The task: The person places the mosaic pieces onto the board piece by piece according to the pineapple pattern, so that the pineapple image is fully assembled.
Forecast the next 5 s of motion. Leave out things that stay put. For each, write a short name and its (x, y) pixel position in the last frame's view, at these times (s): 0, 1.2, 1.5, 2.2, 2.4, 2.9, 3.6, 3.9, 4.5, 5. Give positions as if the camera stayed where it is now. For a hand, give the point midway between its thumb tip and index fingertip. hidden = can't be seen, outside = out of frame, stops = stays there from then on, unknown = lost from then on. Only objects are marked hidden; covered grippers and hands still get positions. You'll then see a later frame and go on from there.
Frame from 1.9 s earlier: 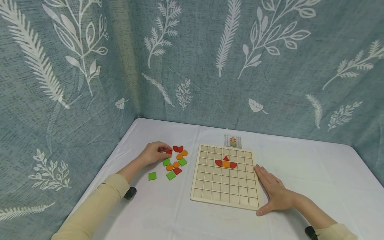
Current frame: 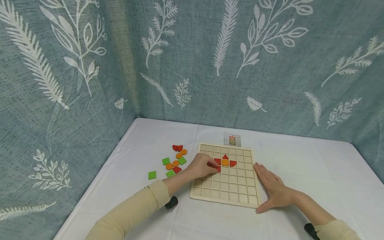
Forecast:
orange round tile: (169, 167) (169, 167) (169, 167) (170, 165) (171, 165) (175, 161) (220, 167) (223, 169) stops
left hand: (210, 167) (165, 155) (163, 162) (164, 165) (165, 166) (170, 162) (212, 167) (215, 168) (217, 167) (204, 156)

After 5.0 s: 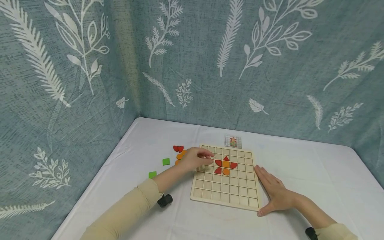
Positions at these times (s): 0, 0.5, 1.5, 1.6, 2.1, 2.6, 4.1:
red quarter-circle tile: (177, 171) (177, 171) (178, 171) (178, 171) (184, 166) (216, 168) (235, 173)
left hand: (205, 157) (174, 150) (171, 170) (171, 170) (177, 168) (207, 167) (225, 170)

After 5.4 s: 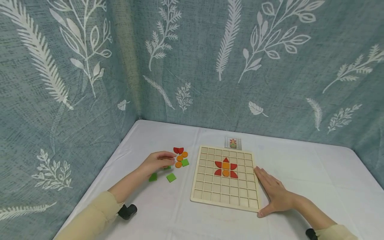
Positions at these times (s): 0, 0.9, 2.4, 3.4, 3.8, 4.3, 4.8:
orange round tile: (178, 165) (179, 164) (214, 177) (218, 179) stops
left hand: (169, 158) (171, 163) (207, 176) (209, 175) (185, 164) (161, 163) (161, 164)

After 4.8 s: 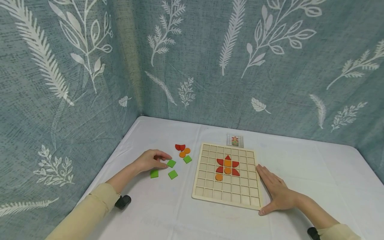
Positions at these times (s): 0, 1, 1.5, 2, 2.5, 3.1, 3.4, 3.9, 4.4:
green square tile: (171, 163) (186, 161) (216, 169) (227, 177) stops
left hand: (163, 161) (177, 161) (206, 168) (217, 175) (218, 176) (200, 168) (184, 164) (174, 153) (175, 153)

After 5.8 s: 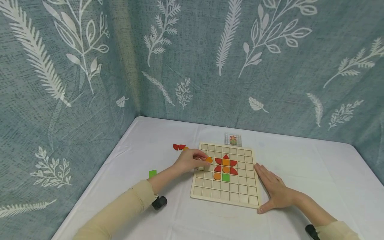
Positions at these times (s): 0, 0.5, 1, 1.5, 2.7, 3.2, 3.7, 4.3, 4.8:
orange round tile: (209, 160) (231, 176) (235, 178) stops
green square tile: (171, 174) (171, 174) (171, 174) (171, 174) (171, 174) (171, 174) (172, 174) (186, 172) (212, 180)
left hand: (201, 160) (223, 175) (225, 176) (225, 175) (169, 170) (163, 174) (165, 173) (178, 172) (202, 179)

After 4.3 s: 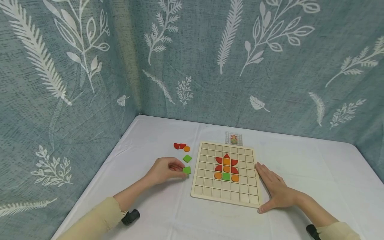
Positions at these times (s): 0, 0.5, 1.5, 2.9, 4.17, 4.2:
green square tile: (187, 171) (212, 179) (217, 185) stops
orange round tile: (187, 149) (187, 149) (187, 149) (187, 149) (209, 167) (212, 169)
left hand: (178, 171) (203, 178) (205, 179) (180, 149) (202, 168) (204, 169)

